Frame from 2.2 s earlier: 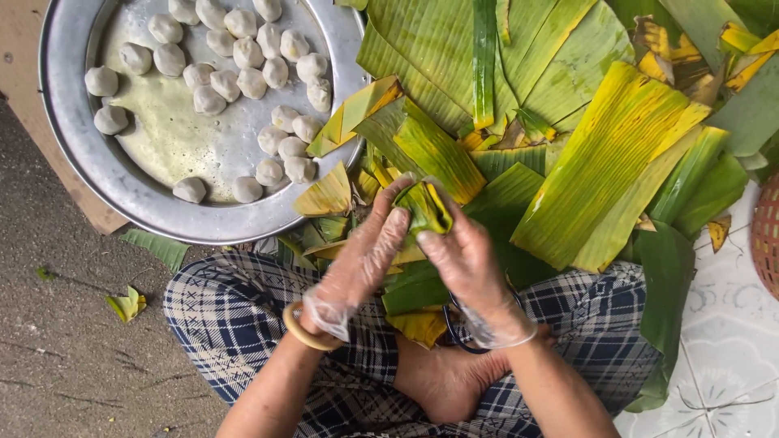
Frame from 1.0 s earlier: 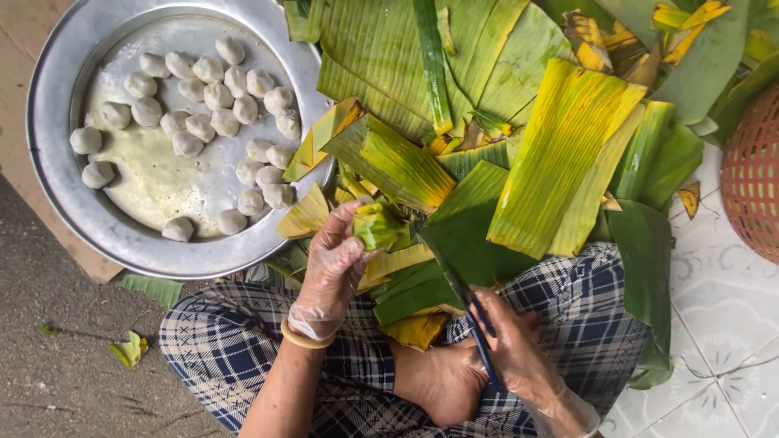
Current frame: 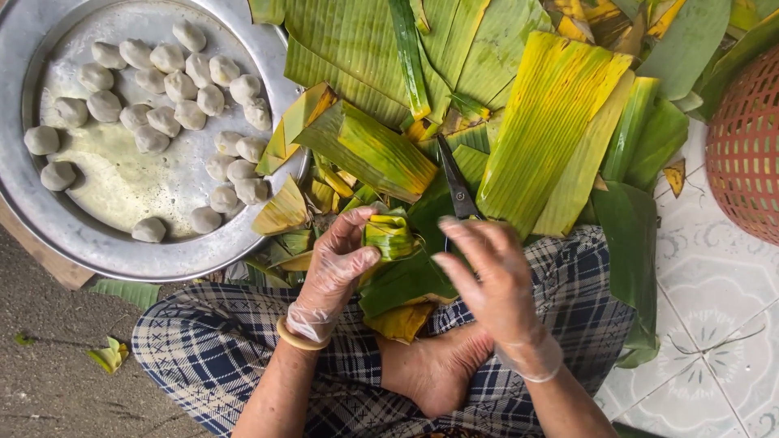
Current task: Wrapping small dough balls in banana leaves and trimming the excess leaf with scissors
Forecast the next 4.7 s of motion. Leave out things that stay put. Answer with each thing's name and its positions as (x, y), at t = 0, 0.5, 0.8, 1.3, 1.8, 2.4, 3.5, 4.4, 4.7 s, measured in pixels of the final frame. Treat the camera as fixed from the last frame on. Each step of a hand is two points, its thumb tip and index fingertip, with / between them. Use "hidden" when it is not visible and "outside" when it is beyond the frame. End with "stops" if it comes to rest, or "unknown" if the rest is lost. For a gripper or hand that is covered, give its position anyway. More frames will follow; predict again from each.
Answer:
green banana leaf parcel: (389, 236) (384, 236) (396, 245) (389, 257) (442, 243) (528, 215) (552, 187) (637, 236) (662, 263)
dried yellow-brown leaf scrap: hidden hidden hidden hidden hidden hidden (423, 229) (435, 274) (494, 282)
left hand: (381, 254)/(374, 206) (373, 248)/(376, 206) (386, 259)/(385, 214) (371, 269)/(384, 222) (439, 273)/(434, 220) (564, 135)/(578, 86) (365, 213)/(368, 204) (424, 257)/(425, 247) (490, 306)/(492, 288)
right hand: (441, 252)/(445, 225) (508, 219)/(512, 198) (438, 249)/(433, 246) (502, 226)/(495, 236) (444, 266)/(463, 225) (527, 246)/(544, 201) (567, 196)/(575, 170) (672, 259)/(664, 215) (702, 293)/(696, 241)

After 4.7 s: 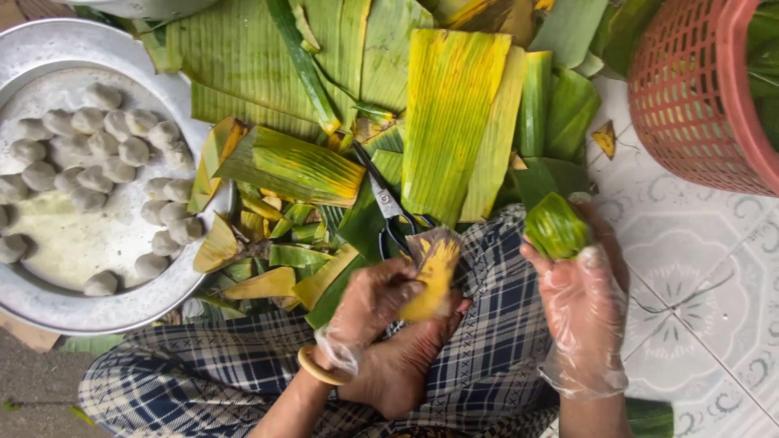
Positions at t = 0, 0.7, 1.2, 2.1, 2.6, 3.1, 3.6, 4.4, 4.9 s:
green banana leaf parcel: (556, 227) (526, 259) (369, 281) (290, 236) (290, 231) (275, 248) (281, 241) (293, 248) (289, 183)
dried yellow-brown leaf scrap: (432, 274) (498, 289) (399, 227) stops
left hand: (417, 299)/(420, 281) (470, 240)/(475, 231) (287, 237)/(297, 228) (291, 249)/(292, 245) (254, 238)/(266, 215) (243, 259)/(269, 229) (261, 246)/(297, 225) (273, 246)/(290, 243) (243, 202)/(286, 190)
right hand: (588, 250)/(587, 199) (534, 283)/(550, 249) (393, 298)/(387, 241) (310, 237)/(291, 225) (315, 223)/(314, 223) (304, 250)/(291, 241) (294, 264)/(290, 258) (307, 265)/(301, 266) (286, 210)/(288, 147)

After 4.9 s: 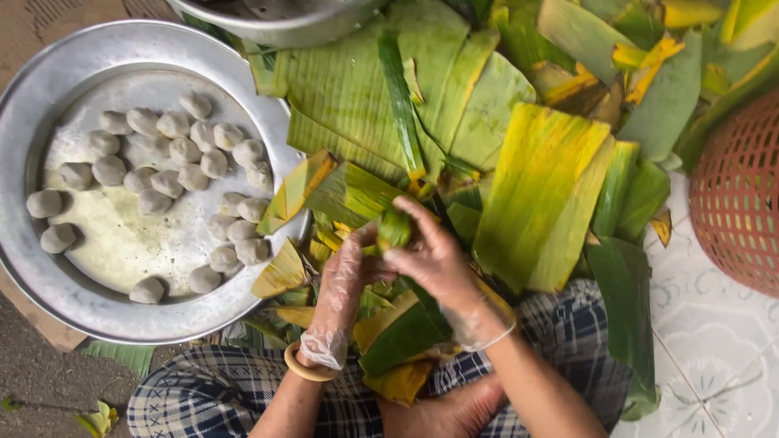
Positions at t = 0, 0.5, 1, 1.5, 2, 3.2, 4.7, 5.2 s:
pale green banana leaf piece: (359, 195) (351, 192) (370, 224) (481, 171) (444, 161) stops
dark green banana leaf wrapper: (408, 335) (408, 335) (408, 335) (408, 335) (421, 296) (443, 313) (371, 330) (331, 260)
long dark green leaf strip: hidden hidden hidden hidden hidden hidden (556, 223) (534, 176)
left hand: (356, 243)/(383, 230) (349, 222)/(350, 223) (323, 253)/(338, 224) (375, 283)/(372, 282) (409, 276)/(398, 278) (388, 316)/(385, 293) (343, 348)/(345, 329) (300, 258)/(293, 243)
right hand: (386, 253)/(400, 191) (341, 97)/(371, 1) (403, 241)/(437, 195) (511, 234)/(518, 199) (475, 282)/(489, 230) (480, 305)/(473, 273) (543, 249)/(549, 227) (330, 359)/(329, 292)

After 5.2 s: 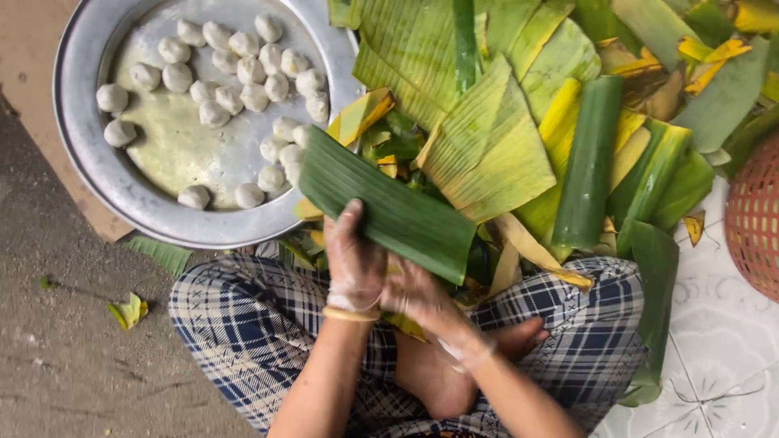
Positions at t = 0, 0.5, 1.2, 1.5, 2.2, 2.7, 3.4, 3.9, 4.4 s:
dark green banana leaf wrapper: (385, 207) (386, 195) (346, 217) (247, 175) (87, 196) (92, 199) (83, 202) (70, 163) (93, 144)
white dough ball: (214, 114) (214, 114) (214, 114) (214, 114) (223, 104) (226, 105) (190, 130) (195, 130) (166, 147)
left hand: (354, 201)/(345, 189) (357, 207)/(345, 205) (346, 254)/(352, 189) (258, 187)/(257, 187) (101, 213)/(121, 209) (108, 217)/(126, 212) (99, 216)/(118, 213) (93, 179)/(111, 171) (119, 165)/(134, 154)
right hand: (376, 291)/(378, 236) (394, 218)/(409, 206) (365, 218)/(358, 223) (324, 173)/(314, 154) (226, 108)/(210, 101) (228, 93)/(210, 86) (177, 132)/(153, 106) (173, 123)/(179, 128) (151, 156)/(117, 136)

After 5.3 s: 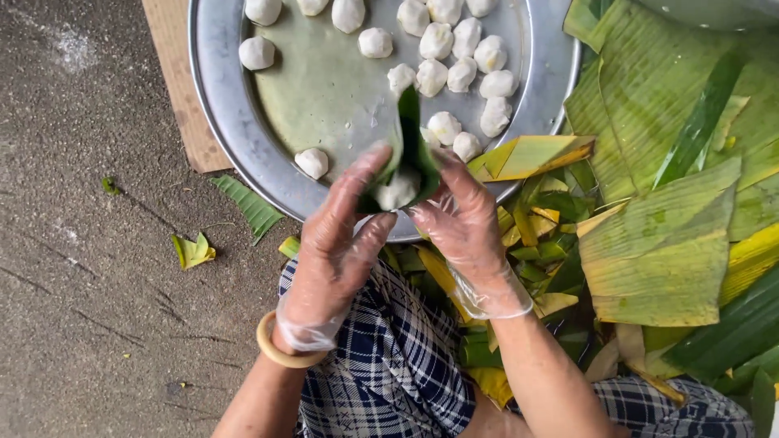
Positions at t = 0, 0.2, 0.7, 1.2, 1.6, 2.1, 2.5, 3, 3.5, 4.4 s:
dark green banana leaf wrapper: (404, 164) (419, 182) (423, 228) (434, 257) (459, 273) (496, 310) (564, 333) (662, 304) (694, 315) (750, 314)
white dough ball: (397, 191) (414, 210) (433, 256) hidden hidden hidden hidden hidden hidden hidden
folded yellow-green leaf piece: (531, 157) (531, 157) (531, 157) (531, 157) (531, 157) (531, 157) (531, 157) (531, 157) (531, 157) (611, 273)
left hand: (397, 227)/(382, 157) (409, 225)/(412, 171) (420, 281)/(425, 185) (427, 271)/(451, 219) (449, 283)/(469, 243) (482, 297)/(506, 273) (570, 332)/(591, 318) (654, 293)/(673, 274) (672, 238)/(672, 224) (625, 262)/(647, 246)
right hand: (411, 212)/(424, 162) (419, 216)/(418, 180) (440, 271)/(425, 238) (439, 289)/(433, 266) (452, 277)/(464, 268) (503, 345)/(502, 294) (546, 364)/(563, 348) (634, 307)/(682, 292) (698, 338)/(705, 294) (757, 332)/(775, 308)

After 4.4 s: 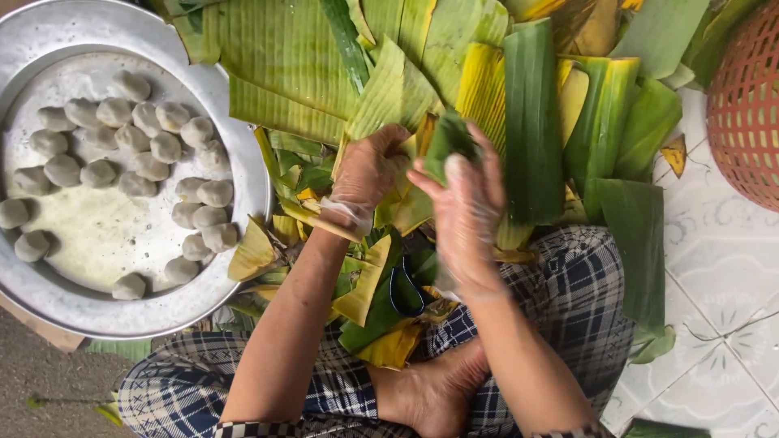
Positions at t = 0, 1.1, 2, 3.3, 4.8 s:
pale green banana leaf piece: (396, 109) (396, 109) (400, 135) (326, 172) (317, 174)
dark green banana leaf wrapper: (448, 146) (431, 131) (389, 148) (325, 197) hidden
folded yellow-green leaf piece: (408, 176) (387, 179) (400, 153) (337, 172) (318, 176)
left hand: (407, 160)/(410, 135) (364, 182)/(339, 178) (370, 169)/(361, 142) (312, 189)/(321, 186) (319, 200)/(307, 190)
right hand: (453, 160)/(472, 123) (425, 140)/(445, 120) (377, 162)/(401, 138) (333, 207)/(334, 197) (360, 203)/(359, 147)

